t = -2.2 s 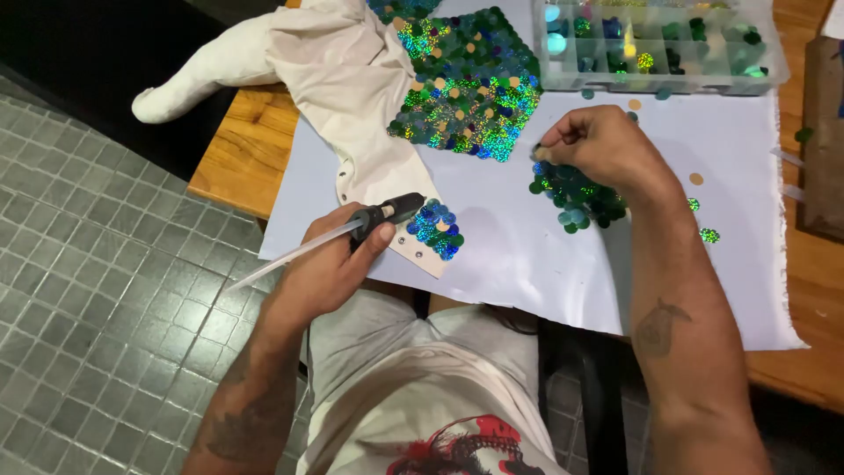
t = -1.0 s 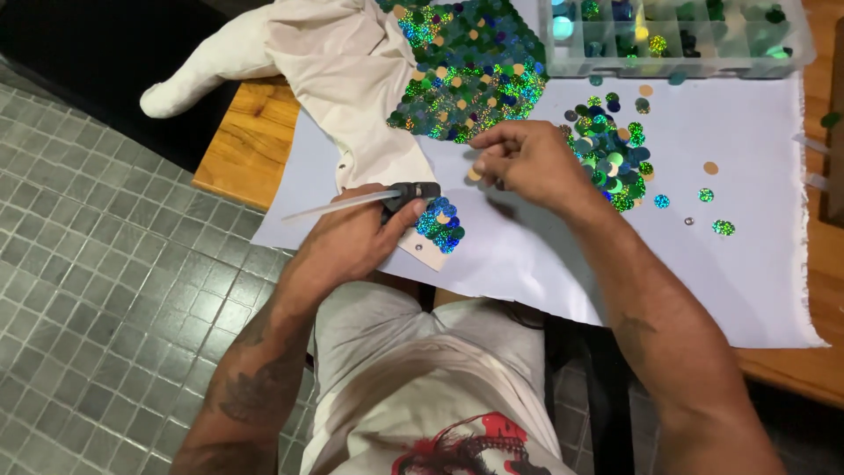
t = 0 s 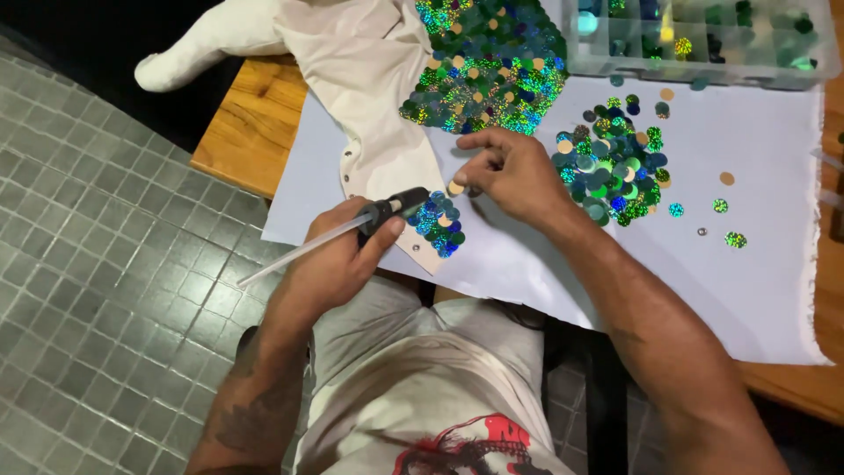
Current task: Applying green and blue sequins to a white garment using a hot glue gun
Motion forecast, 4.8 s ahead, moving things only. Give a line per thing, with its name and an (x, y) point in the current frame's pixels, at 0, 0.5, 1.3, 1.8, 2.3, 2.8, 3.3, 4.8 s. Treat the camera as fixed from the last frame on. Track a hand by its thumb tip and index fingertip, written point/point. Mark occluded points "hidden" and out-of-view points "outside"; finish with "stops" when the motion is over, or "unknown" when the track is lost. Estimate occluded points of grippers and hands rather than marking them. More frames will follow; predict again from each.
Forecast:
black hot glue gun: (390, 208) (384, 208) (367, 201) (400, 213) (395, 214) (400, 211) (408, 210) (377, 220)
shiny green sequin: hidden hidden hidden hidden (603, 181) (536, 155) (489, 166) (433, 207)
left hand: (399, 221)/(379, 230) (392, 219)/(379, 228) (368, 212)/(372, 211) (401, 225)/(401, 193) (397, 226)/(401, 193) (408, 224)/(391, 231) (417, 217)/(382, 232) (386, 233)/(371, 236)
right hand: (461, 180)/(455, 143) (449, 190)/(443, 151) (464, 175)/(456, 154) (629, 180)/(620, 176) (608, 184)/(610, 188) (542, 157)/(541, 141) (493, 166)/(492, 156) (439, 201)/(446, 201)

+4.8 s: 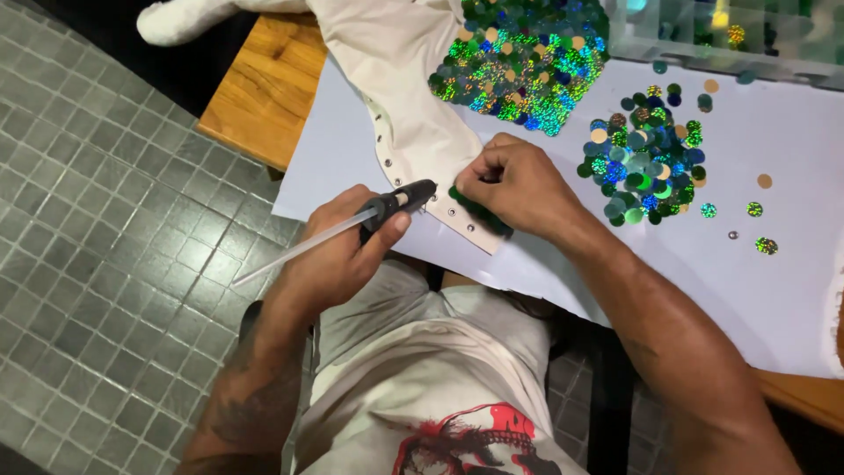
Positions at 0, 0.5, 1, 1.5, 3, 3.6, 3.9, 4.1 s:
black hot glue gun: (397, 203) (395, 200) (399, 203) (403, 203) (418, 192) (430, 191) stops
teal sequin: hidden hidden hidden hidden (610, 107) (493, 174) (493, 176) (486, 173)
left hand: (406, 219)/(388, 220) (403, 215)/(386, 222) (405, 219)/(383, 228) (410, 222)/(387, 233) (425, 206)/(394, 216) (445, 197)/(403, 213) (449, 196)/(406, 210) (453, 210)/(413, 216)
right hand: (461, 187)/(467, 186) (458, 194)/(468, 180) (459, 193)/(466, 185) (633, 124)/(618, 118) (616, 105)/(617, 104) (501, 168)/(495, 164) (499, 173)/(493, 171) (494, 168)/(490, 166)

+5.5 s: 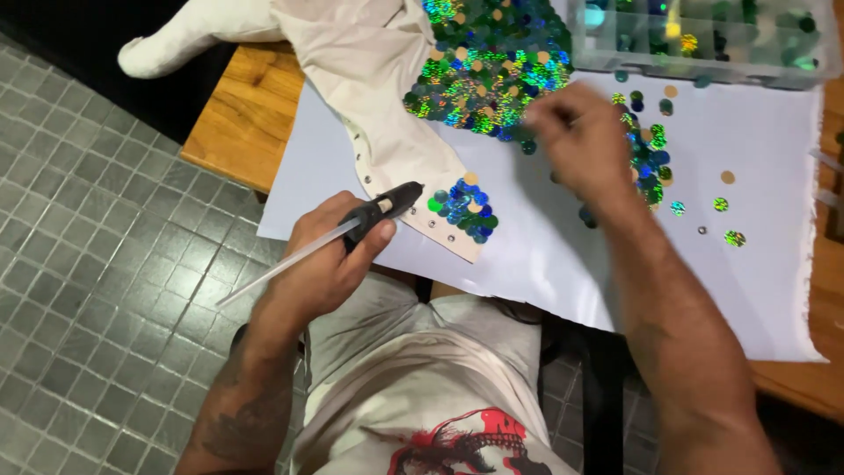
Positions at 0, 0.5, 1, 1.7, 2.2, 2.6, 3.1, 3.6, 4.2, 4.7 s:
black hot glue gun: (382, 208) (387, 209) (404, 207) (421, 194) (423, 195) (394, 200) (387, 202) (402, 202) (409, 198) (432, 186)
pale gold sequin: hidden (559, 138) (559, 132) (493, 170) (479, 179) (449, 192) stops
left hand: (387, 225)/(370, 236) (395, 226)/(378, 230) (417, 218)/(390, 228) (440, 198)/(396, 219) (445, 197)/(397, 216) (402, 212)/(379, 224) (399, 215)/(375, 230) (408, 217)/(388, 229) (418, 205)/(386, 225) (450, 192)/(409, 217)
right hand: (530, 114)/(530, 113) (572, 143)/(574, 136) (563, 143)/(563, 136) (495, 163)/(492, 157) (480, 174)/(477, 170) (451, 193)/(455, 188) (450, 192)/(458, 183) (551, 130)/(560, 122) (571, 135)/(565, 126) (580, 129)/(576, 126)

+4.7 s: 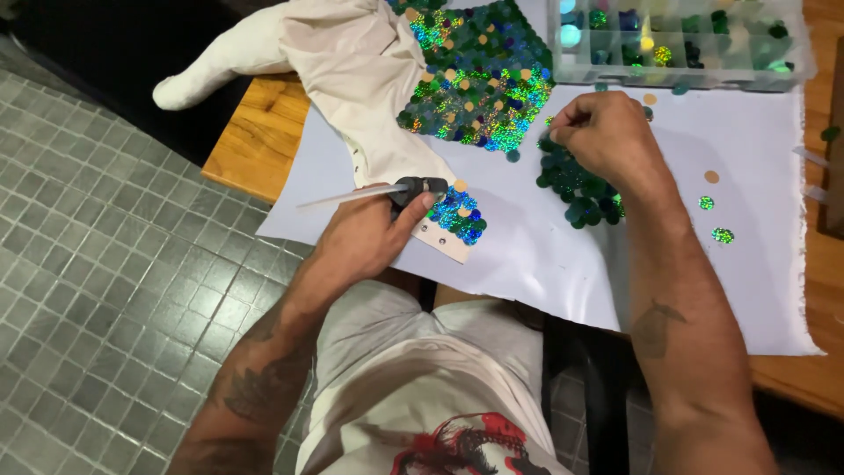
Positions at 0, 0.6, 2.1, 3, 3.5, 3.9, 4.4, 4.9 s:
black hot glue gun: (418, 189) (418, 191) (390, 196) (420, 181) (420, 178) (424, 178) (425, 182) (420, 188)
blue-green sequin: (551, 133) (490, 161) (442, 189) stops
dark green sequin: hidden hidden (543, 142) (545, 136) (545, 139) (542, 145) (535, 148) (503, 158)
left hand: (432, 192)/(400, 219) (437, 189)/(401, 216) (398, 199)/(383, 225) (430, 184)/(411, 201) (429, 184)/(413, 192) (431, 181)/(415, 188) (439, 185)/(408, 208) (436, 191)/(398, 210)
right hand: (560, 135)/(556, 133) (497, 163)/(493, 158) (548, 140)/(555, 127) (550, 140)/(547, 123) (552, 136)/(544, 127) (552, 143)/(549, 141) (546, 138)/(544, 143) (507, 152)/(504, 153)

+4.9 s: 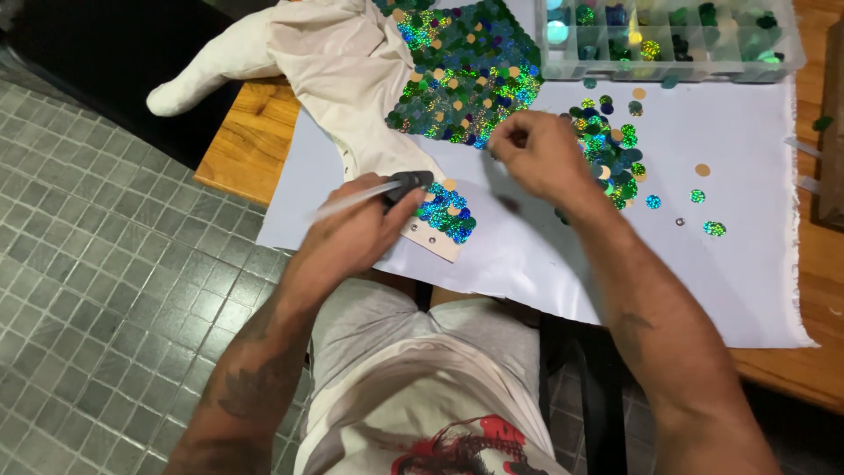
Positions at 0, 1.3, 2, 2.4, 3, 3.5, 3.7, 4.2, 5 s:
black hot glue gun: (407, 183) (365, 185) (360, 184) (367, 204) (374, 208) (377, 209) (365, 216) (348, 212) (345, 204)
dark green sequin: (491, 152) (436, 179) stops
dark blue sequin: hidden hidden (593, 104) (591, 98) (494, 138) (468, 154) (443, 186) (399, 205) (420, 221)
left hand: (423, 186)/(387, 206) (368, 195)/(355, 215) (363, 194)/(357, 189) (370, 211)/(355, 226) (381, 211)/(356, 227) (390, 207)/(356, 230) (379, 223)/(351, 239) (354, 217)/(338, 235) (351, 213)/(341, 216)
right hand: (495, 146)/(492, 147) (557, 102)/(540, 100) (604, 104)/(599, 106) (597, 102)/(595, 91) (498, 140)/(497, 133) (478, 161)/(477, 156) (452, 180)/(447, 177) (407, 201)/(411, 202) (462, 152)/(464, 135)

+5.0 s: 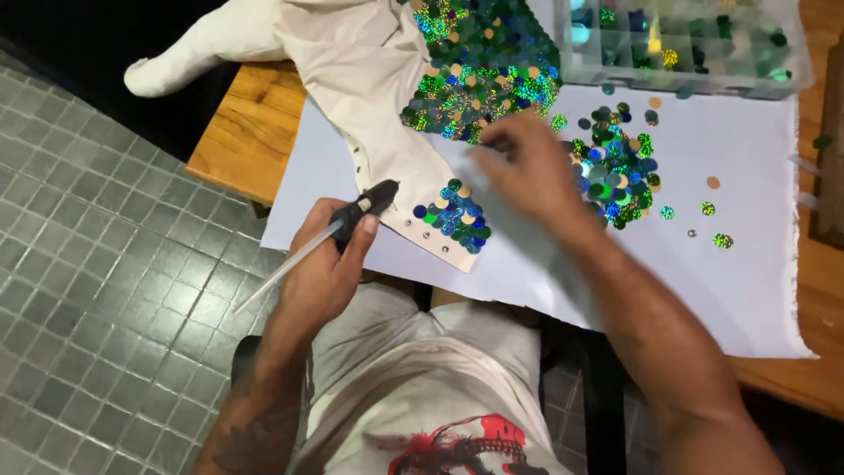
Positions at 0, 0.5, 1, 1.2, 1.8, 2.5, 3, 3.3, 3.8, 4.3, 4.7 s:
black hot glue gun: (363, 208) (386, 188) (412, 226) (412, 230) (410, 208) (408, 219) (412, 221) (385, 219) (373, 228) (376, 227) (401, 220)
white garment with snaps: (356, 84) (356, 84) (361, 91) (360, 97) (355, 93) (360, 101) stops
shiny green sequin: hidden (564, 140) (575, 135) (577, 135) (587, 122) (542, 147) (520, 161) (456, 211) (435, 223) stops
left hand: (371, 218)/(357, 220) (397, 193)/(379, 176) (422, 232)/(413, 207) (418, 238)/(412, 209) (419, 222)/(407, 220) (418, 226)/(374, 263) (427, 237)/(390, 247) (395, 233)/(363, 248) (376, 234)/(359, 257) (381, 235)/(362, 257) (411, 229)/(378, 245)
right hand: (482, 154)/(484, 137) (568, 149)/(571, 137) (576, 144)/(577, 126) (583, 141)/(586, 127) (587, 129)/(592, 117) (547, 144)/(550, 138) (521, 160)/(522, 148) (462, 213)/(461, 208) (439, 214)/(444, 210) (443, 209)/(448, 204) (516, 153)/(515, 150)

